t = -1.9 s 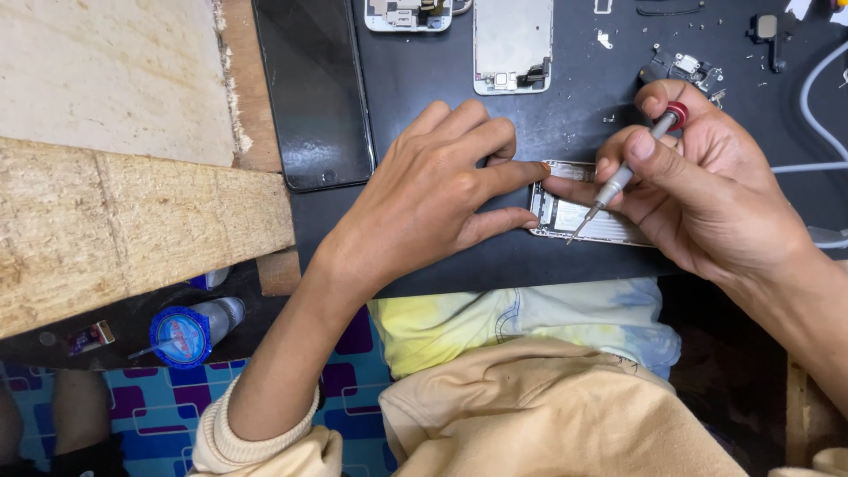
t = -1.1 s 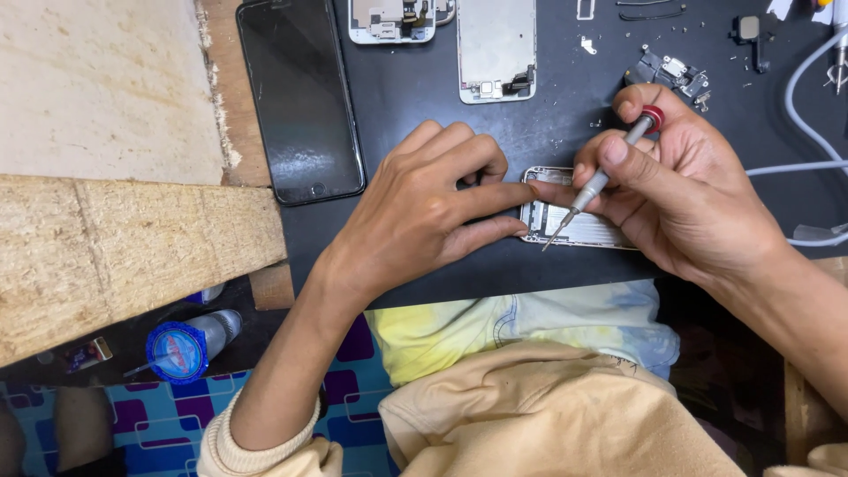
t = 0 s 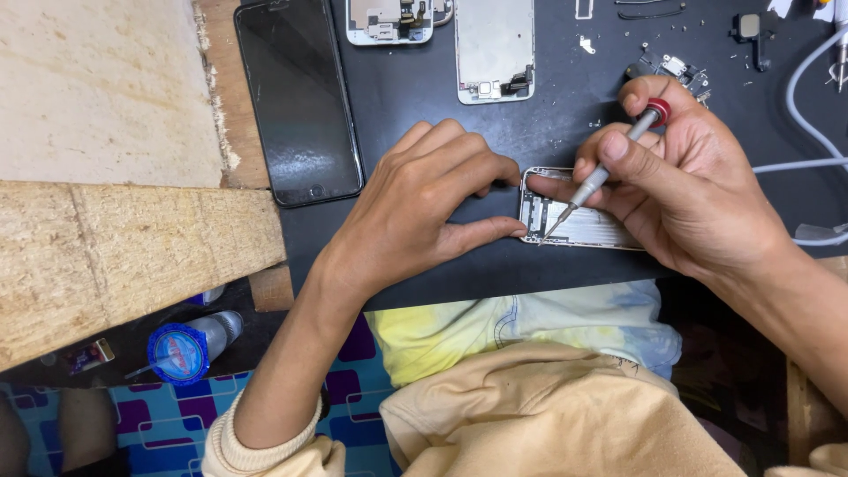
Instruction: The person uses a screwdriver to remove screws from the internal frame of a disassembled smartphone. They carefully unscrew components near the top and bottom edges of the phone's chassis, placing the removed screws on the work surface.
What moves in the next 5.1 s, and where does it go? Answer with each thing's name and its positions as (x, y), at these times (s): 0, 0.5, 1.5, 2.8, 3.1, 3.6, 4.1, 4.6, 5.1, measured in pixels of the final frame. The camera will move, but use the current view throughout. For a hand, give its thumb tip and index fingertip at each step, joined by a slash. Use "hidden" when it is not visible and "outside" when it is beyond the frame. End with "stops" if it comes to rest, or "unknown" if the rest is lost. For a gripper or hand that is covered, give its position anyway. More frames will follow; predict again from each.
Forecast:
silver screwdriver with red cap: (606, 170) (607, 170) (715, 130) (659, 148) (729, 182) stops
silver phone chassis: (586, 217) (587, 218) (607, 213) (605, 210) (539, 208) (533, 212) stops
right hand: (603, 144)/(626, 116) (607, 144)/(627, 113) (703, 136)/(758, 111) (648, 183)/(668, 153) (529, 217)/(539, 191) (525, 206)/(531, 188) (529, 187)/(541, 187) (537, 185)/(545, 181) (523, 195)/(533, 185)

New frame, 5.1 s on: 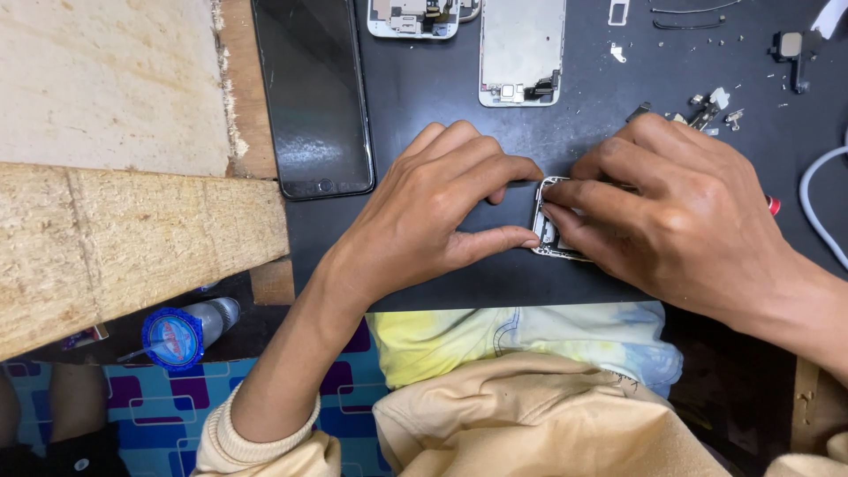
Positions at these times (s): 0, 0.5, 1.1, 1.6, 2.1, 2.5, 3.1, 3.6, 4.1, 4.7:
silver phone chassis: (549, 221) (549, 221) (550, 220) (553, 223) (547, 219) (605, 218) (598, 216) (556, 222) (553, 218) (551, 217)
left hand: (541, 243)/(534, 181) (543, 243)/(535, 182) (544, 242)/(536, 183) (543, 242)/(538, 182) (545, 244)/(538, 184) (547, 232)/(538, 185) (536, 200)/(534, 197) (544, 205)/(542, 197) (538, 193)/(534, 185) (529, 191)/(533, 186)
right hand: (542, 202)/(554, 192) (542, 195)/(560, 189) (545, 205)/(557, 187) (541, 210)/(554, 192) (547, 178)/(568, 190) (557, 178)/(572, 184) (548, 200)/(558, 200) (555, 223)/(569, 208) (556, 182)/(580, 194) (574, 176)/(595, 202)

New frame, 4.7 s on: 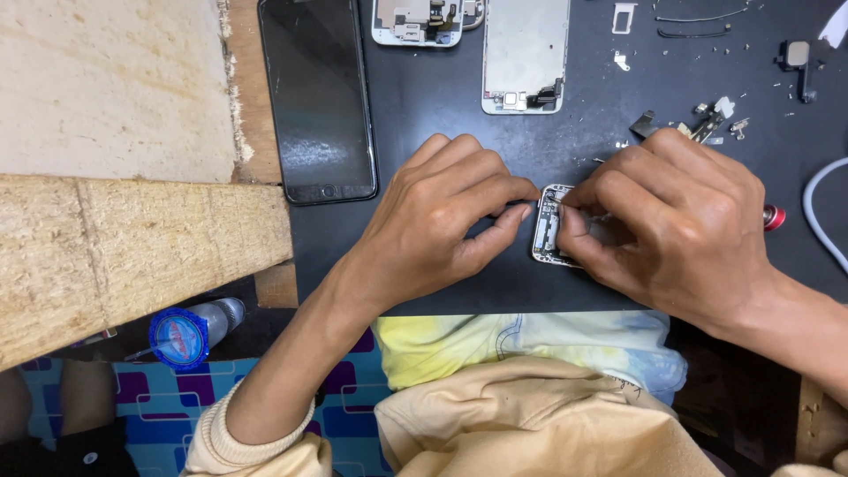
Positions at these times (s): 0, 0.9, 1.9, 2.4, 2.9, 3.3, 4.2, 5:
silver screwdriver with red cap: (770, 216) (770, 216) (770, 216) (770, 216) (770, 216) (770, 216) (710, 180) (766, 165)
silver phone chassis: (550, 225) (580, 225) (546, 228) (550, 230) (560, 230) (625, 232) stops
left hand: (528, 199)/(532, 195) (529, 206)/(532, 197) (527, 203)/(537, 196) (512, 201)/(544, 200) (516, 204)/(540, 195) (526, 225)/(550, 201) (518, 209)/(542, 196) (517, 193)/(543, 195)
right hand: (573, 184)/(595, 211) (567, 190)/(591, 216) (543, 204)/(564, 209) (561, 213)/(561, 204) (568, 239)/(563, 210) (707, 194)/(716, 168) (681, 190)/(691, 169) (728, 184)/(744, 158)

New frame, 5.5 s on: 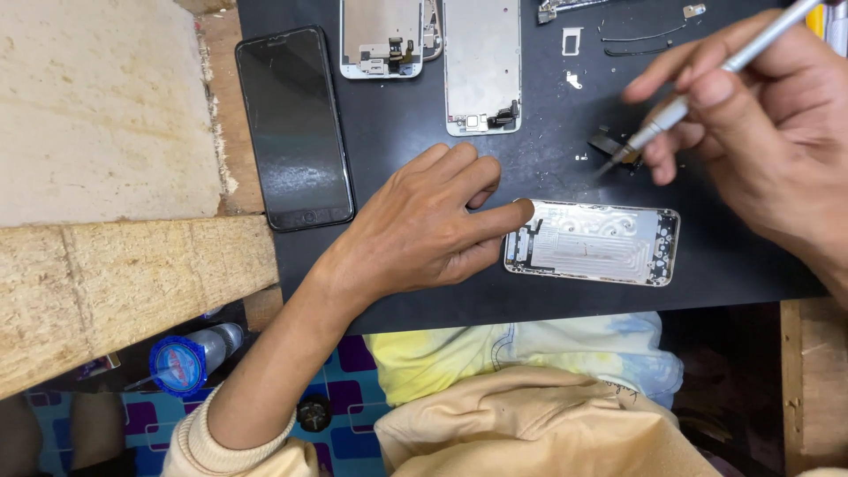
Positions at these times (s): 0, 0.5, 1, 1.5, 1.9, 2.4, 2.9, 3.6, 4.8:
silver screwdriver with red cap: (709, 82) (660, 69) (659, 74) (648, 80) (650, 80) (698, 161) (655, 198) (638, 202) (612, 205)
left hand: (492, 210)/(513, 214) (493, 208)/(512, 210) (492, 210)/(510, 210) (494, 210)/(510, 212) (492, 208)/(510, 211) (485, 207)/(508, 210) (489, 192)/(523, 200) (480, 191)/(523, 202) (488, 193)/(522, 202)
right hand: (697, 81)/(694, 79) (602, 120)/(669, 78) (609, 109)/outside (602, 115)/outside (601, 114)/(704, 3) (646, 181)/(633, 185) (628, 230)/(685, 195) (604, 237)/(654, 213) (604, 245)/(621, 207)

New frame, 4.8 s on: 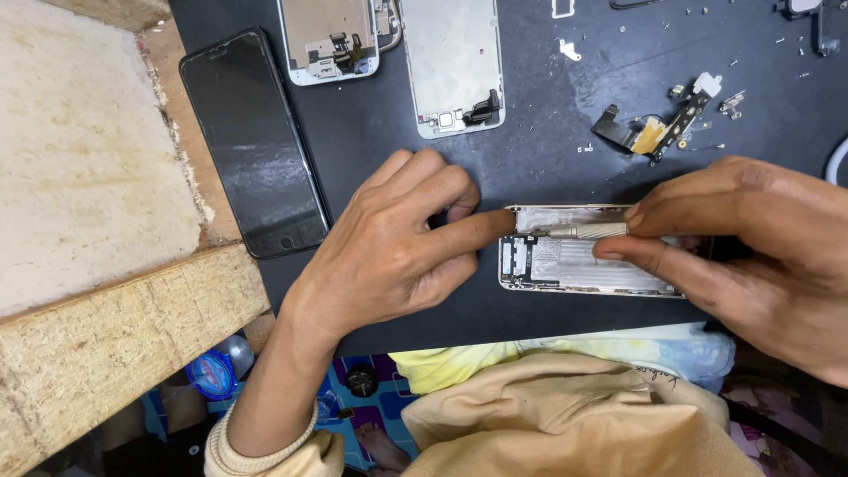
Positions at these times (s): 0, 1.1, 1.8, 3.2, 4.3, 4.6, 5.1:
silver screwdriver with red cap: (612, 229) (593, 238) stops
silver phone chassis: (594, 253) (577, 253) (576, 252) (571, 251) stops
left hand: (467, 211)/(507, 220) (478, 229)/(502, 225) (490, 242)/(500, 223) (492, 237)/(501, 224) (494, 236)/(497, 230) (493, 238)/(487, 238) (491, 237)/(480, 242)
right hand: (612, 264)/(632, 217) (603, 271)/(603, 219) (591, 252)/(608, 216) (583, 250)/(615, 225) (579, 248)/(615, 234) (580, 245)/(614, 226) (573, 248)/(609, 228)

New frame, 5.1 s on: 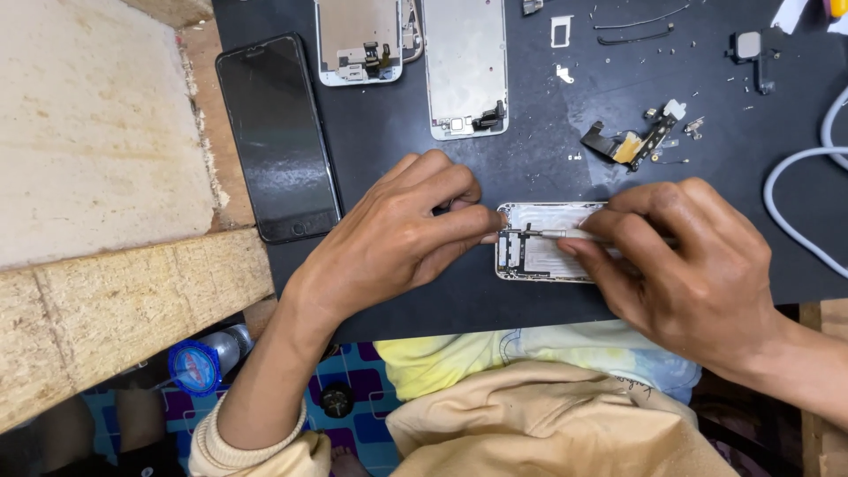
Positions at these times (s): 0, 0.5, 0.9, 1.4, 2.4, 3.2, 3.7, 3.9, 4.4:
silver screwdriver with red cap: (582, 235) (580, 235) (582, 234) (614, 221) (587, 219) (586, 221) stops
silver phone chassis: (558, 246) (556, 244) (558, 245) (579, 241) (576, 243) stops
left hand: (494, 225)/(484, 229) (494, 226)/(480, 232) (494, 229)/(499, 223) (499, 236)/(486, 212) (504, 225)/(500, 214) (506, 221)/(501, 213) (498, 215)/(502, 217) (498, 212)/(503, 217) (503, 222)/(495, 231)
right hand: (563, 241)/(594, 224) (562, 239)/(593, 225) (561, 247)/(590, 222) (587, 227)/(615, 213) (579, 233)/(596, 213) (580, 243)/(592, 212) (589, 245)/(590, 211) (590, 247)/(591, 213) (596, 253)/(601, 217)

